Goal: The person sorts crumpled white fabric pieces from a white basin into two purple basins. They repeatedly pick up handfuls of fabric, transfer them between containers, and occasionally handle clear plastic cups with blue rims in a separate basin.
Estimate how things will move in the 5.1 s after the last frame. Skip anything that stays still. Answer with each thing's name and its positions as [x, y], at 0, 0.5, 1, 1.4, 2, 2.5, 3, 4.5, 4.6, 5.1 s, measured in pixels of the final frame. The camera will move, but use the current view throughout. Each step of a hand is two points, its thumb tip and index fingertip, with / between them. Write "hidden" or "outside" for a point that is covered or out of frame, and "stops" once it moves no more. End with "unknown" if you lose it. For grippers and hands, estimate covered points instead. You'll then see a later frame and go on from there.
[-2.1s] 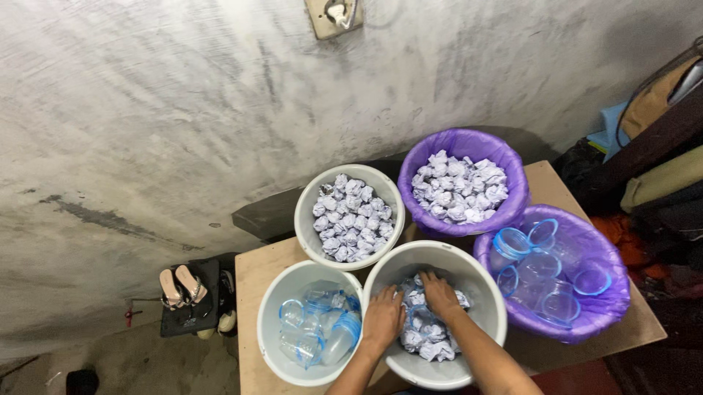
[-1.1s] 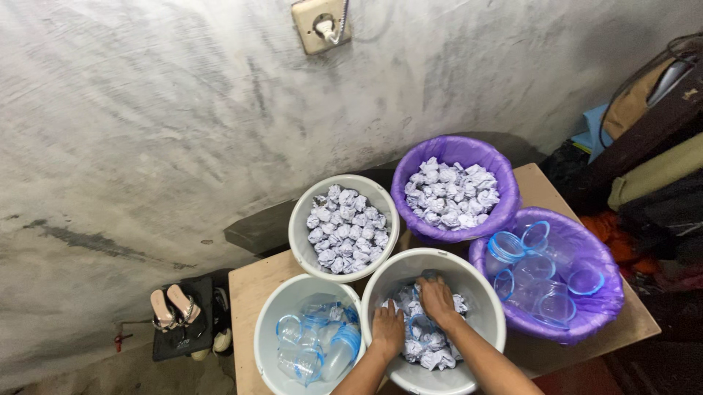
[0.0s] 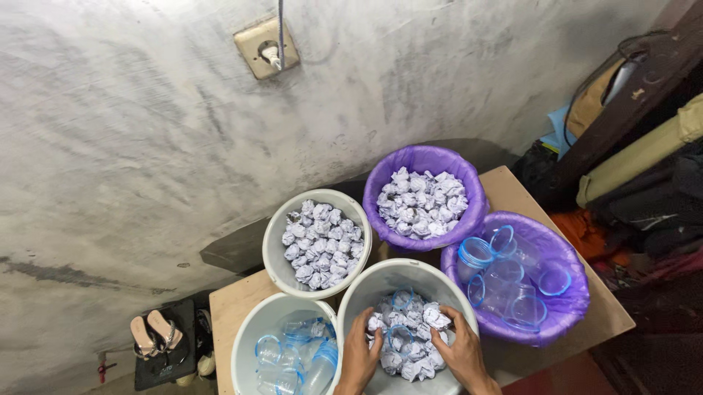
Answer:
crumpled white ball: [436, 317] [440, 238] hidden hidden hidden hidden hidden hidden hidden hidden
crumpled white ball: [376, 324] [376, 331] [380, 326] [390, 312] hidden hidden hidden hidden hidden hidden
left hand: [380, 330]/[371, 308] [378, 336]/[374, 317] [380, 334]/[377, 314] [391, 319]/[390, 300] [404, 256]/[398, 231] [341, 290]/[335, 275] [328, 280]/[321, 267] [321, 277]/[318, 273] [322, 279]/[320, 275] [320, 272]/[312, 264]
right hand: [433, 330]/[442, 309] [432, 246]/[443, 222] [438, 273]/[444, 251] [451, 304]/[447, 286] [453, 304]/[448, 286] [438, 294]/[440, 275] [349, 258]/[346, 243] [343, 249]/[341, 236] stops

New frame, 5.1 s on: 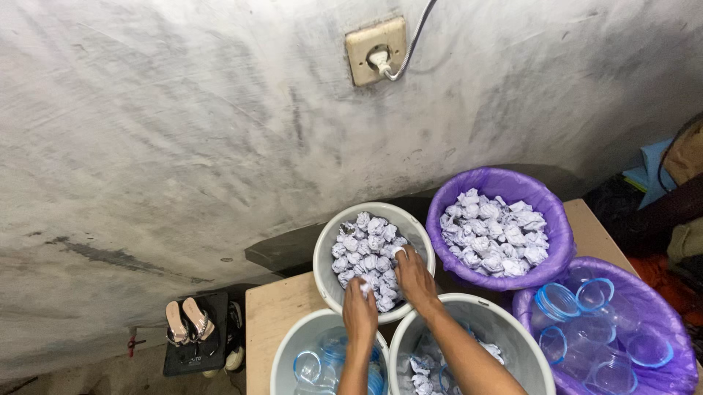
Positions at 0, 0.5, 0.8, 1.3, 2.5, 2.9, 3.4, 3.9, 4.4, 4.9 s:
crumpled white ball: [398, 252] [401, 257] [419, 294] [501, 240] hidden hidden hidden hidden hidden hidden
crumpled white ball: [366, 287] [373, 338] [369, 333] [387, 308] hidden hidden hidden hidden hidden hidden
left hand: [370, 291]/[363, 281] [380, 347]/[369, 337] [376, 345]/[365, 336] [394, 318]/[383, 310] [469, 266]/[462, 238] [435, 288]/[427, 263] [376, 322]/[364, 298] [371, 304]/[363, 290] [371, 307]/[367, 302] [370, 308]/[367, 304]
right hand: [398, 268]/[398, 255] [403, 268]/[404, 262] [420, 308]/[421, 301] [491, 264]/[514, 235] [504, 312]/[513, 291] [509, 311]/[517, 292] [476, 319]/[480, 300] [401, 290]/[402, 272] [383, 260]/[363, 239] [380, 260]/[372, 247]

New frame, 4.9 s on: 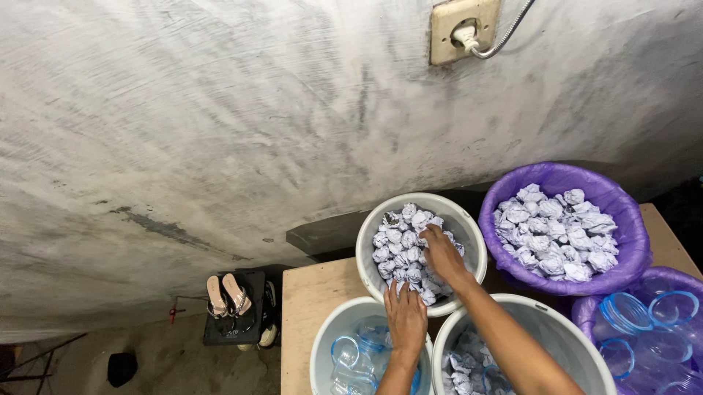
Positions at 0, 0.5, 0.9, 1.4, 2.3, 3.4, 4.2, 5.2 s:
crumpled white ball: hidden [456, 237] [455, 239] [458, 242] [483, 259] hidden hidden hidden
crumpled white ball: hidden hidden hidden hidden [426, 291] [514, 259] hidden hidden
left hand: [418, 297]/[415, 293] [424, 295]/[412, 274] [414, 290]/[414, 263] [423, 281]/[418, 270] [431, 301]/[415, 277] [512, 268]/[511, 247] [457, 276]/[452, 251] [414, 299]/[403, 283]
right hand: [428, 249]/[421, 236] [460, 260]/[454, 243] [460, 263]/[451, 245] [460, 262]/[453, 247] [474, 277]/[478, 258] [566, 304]/[577, 286] [534, 294]/[542, 275] [442, 282]/[424, 271]

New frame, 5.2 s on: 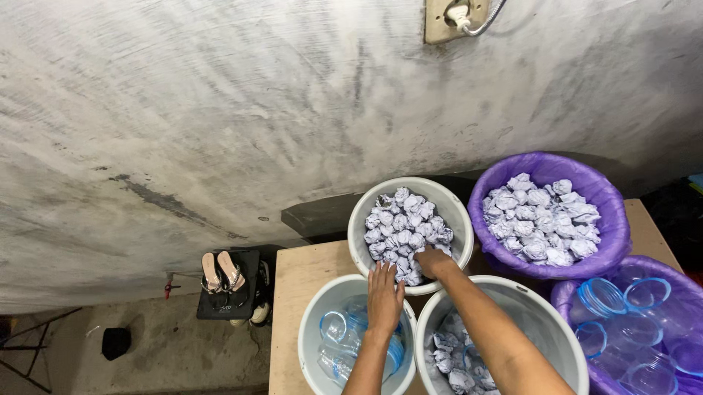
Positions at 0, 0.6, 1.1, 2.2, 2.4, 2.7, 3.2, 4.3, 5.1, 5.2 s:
crumpled white ball: hidden [427, 245] [478, 291] [505, 325] [506, 325] [535, 306] [568, 263] hidden hidden hidden
left hand: [402, 281]/[392, 266] [402, 282]/[394, 266] [408, 277]/[405, 262] [416, 276]/[407, 254] [416, 283]/[415, 262] [406, 275]/[409, 272] [417, 259]/[416, 250] [483, 263]/[480, 242] [428, 361]/[420, 338] [438, 359]/[431, 335]
right hand: [431, 270]/[414, 259] [427, 256]/[425, 243] [476, 309]/[479, 301] [503, 346]/[503, 341] [506, 347]/[506, 340] [528, 327]/[528, 317] [555, 292]/[556, 272] [552, 333]/[553, 316] [493, 363]/[494, 335] [497, 359]/[502, 326]

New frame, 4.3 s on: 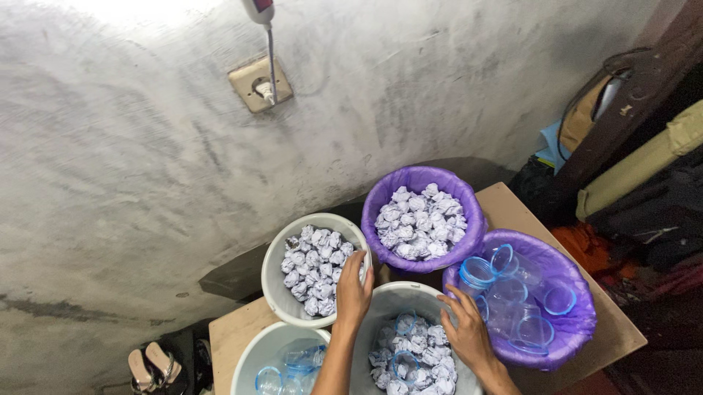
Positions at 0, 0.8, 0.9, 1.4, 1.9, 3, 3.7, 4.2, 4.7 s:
clear plastic cup with blue rim: hidden hidden hidden hidden hidden [306, 348] [301, 354] [305, 367] [315, 357]
left hand: [369, 269]/[363, 252] [358, 378]/[345, 358] [364, 372]/[351, 351] [364, 355]/[351, 328] [305, 380]/[293, 359] [287, 394]/[285, 383] [287, 393]/[278, 374] [297, 390]/[279, 360] [312, 384]/[295, 357]
right hand: [443, 311]/[440, 296] [410, 357]/[405, 331] [410, 352]/[407, 320] [413, 346]/[424, 310] [349, 370]/[349, 337] [310, 349]/[309, 336] [304, 350]/[301, 343] [317, 372]/[314, 354] [334, 361]/[332, 341]

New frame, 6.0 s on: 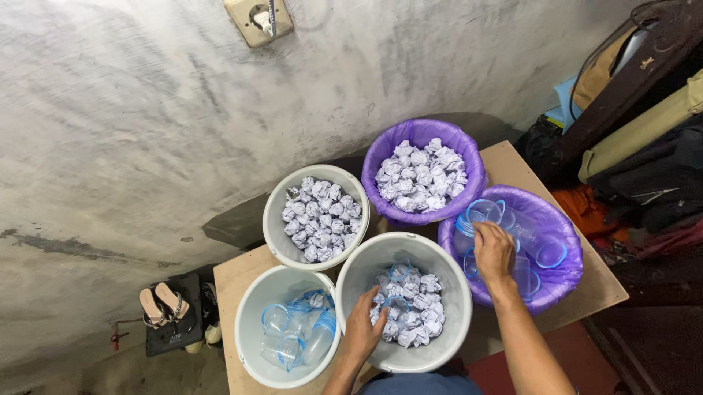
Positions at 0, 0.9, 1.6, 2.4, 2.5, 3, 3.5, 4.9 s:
clear plastic cup with blue rim: [491, 221] [509, 217] stops
left hand: [386, 310]/[376, 286] [381, 306]/[371, 283] [362, 319]/[354, 298] [387, 336]/[383, 323] [387, 331]/[386, 324] [391, 333]/[394, 321] [379, 316]/[381, 297] [367, 318]/[365, 296]
right hand: [476, 232]/[476, 225] [463, 248]/[466, 237] [399, 301]/[398, 287] [429, 322]/[420, 309] [431, 320]/[422, 304] [431, 305]/[430, 282] [427, 296]/[426, 277] [430, 258]/[436, 237]

